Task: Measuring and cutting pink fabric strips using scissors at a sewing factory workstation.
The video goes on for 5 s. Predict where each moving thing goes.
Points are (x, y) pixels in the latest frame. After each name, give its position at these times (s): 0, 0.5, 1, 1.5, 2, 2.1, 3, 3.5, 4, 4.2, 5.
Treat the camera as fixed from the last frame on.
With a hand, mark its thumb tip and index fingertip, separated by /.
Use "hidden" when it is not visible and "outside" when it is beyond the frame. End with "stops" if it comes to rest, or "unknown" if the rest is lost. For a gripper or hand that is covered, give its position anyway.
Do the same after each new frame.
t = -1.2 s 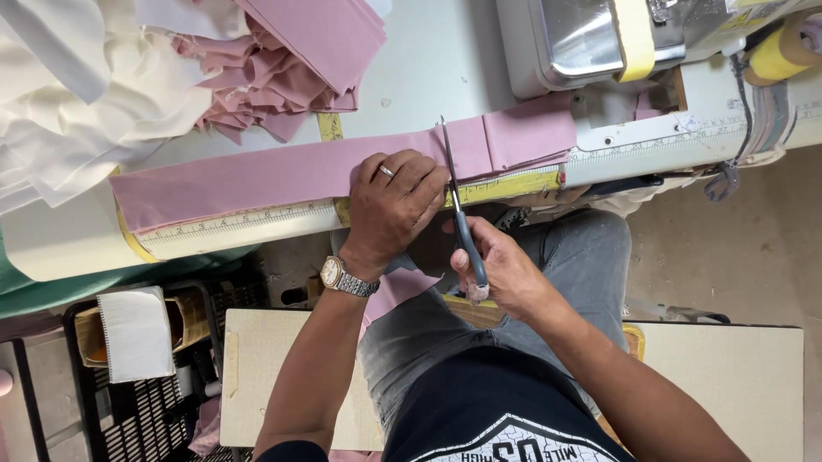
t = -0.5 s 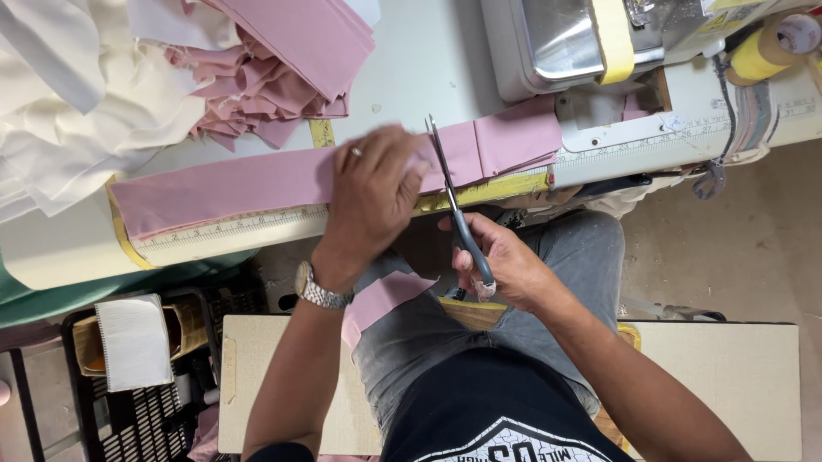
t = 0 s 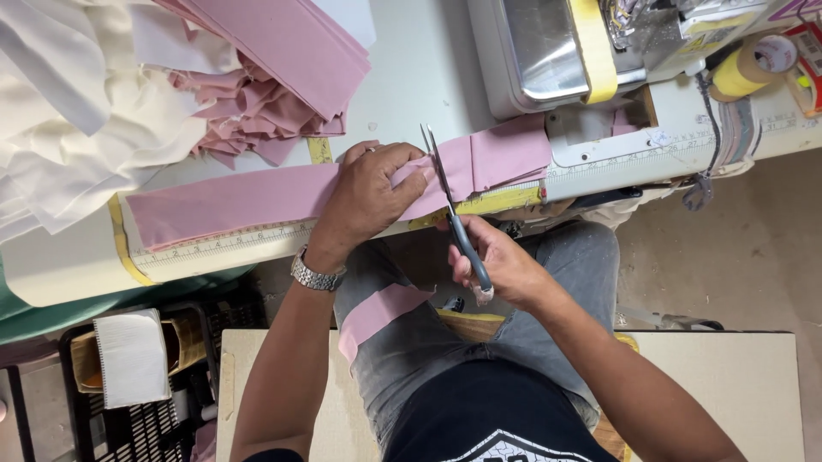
dark-handled scissors: (455, 218) (450, 211) (458, 212) (456, 218) (459, 220) (518, 262) outside hidden hidden hidden (813, 44)
long pink fabric strip: (272, 196) (277, 194) (279, 193) (274, 194) (256, 186) (257, 178) (293, 161) (359, 123) (373, 125) (263, 180) (304, 160)
left hand: (427, 176)/(424, 177) (427, 178)/(427, 180) (426, 182)/(428, 184) (433, 181)/(436, 186) (411, 146)/(411, 149) (403, 127)/(394, 113) (441, 183)/(442, 164) (420, 170)/(418, 158) (461, 181)/(462, 172) (425, 177)/(426, 169) (441, 174)/(446, 158)
right hand: (450, 266)/(438, 233) (448, 269)/(437, 236) (453, 254)/(441, 232) (459, 252)/(444, 224) (474, 276)/(461, 233) (548, 301)/(520, 253) outside (770, 66)/outside outside (805, 78)/(790, 84) (819, 55)/(809, 47)

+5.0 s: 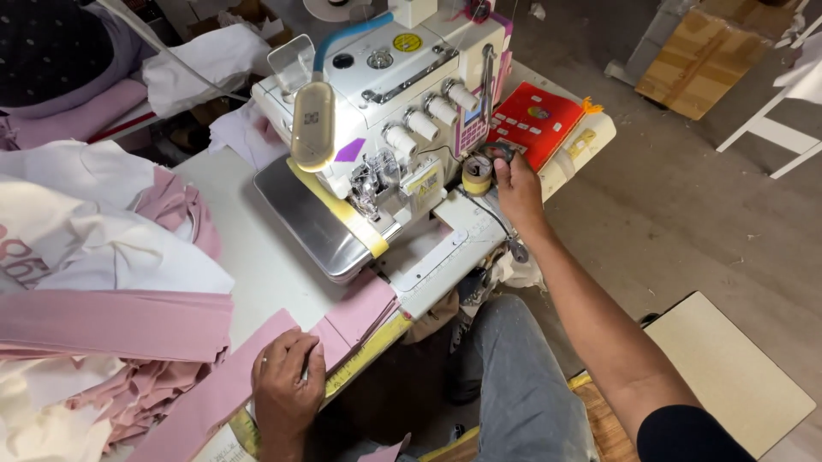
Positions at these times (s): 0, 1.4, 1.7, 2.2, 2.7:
long pink fabric strip: (212, 398) (192, 427) stops
small pink fabric piece: (361, 307) (361, 307) (352, 305) (411, 271) (512, 266)
left hand: (317, 349)/(316, 336) outside (333, 416)/(324, 401) (340, 370)/(333, 350) (355, 347)/(351, 330)
right hand: (501, 157)/(499, 151) (383, 323)/(381, 323) (339, 352)/(353, 317) (430, 264)/(434, 249) (529, 271)/(524, 252)

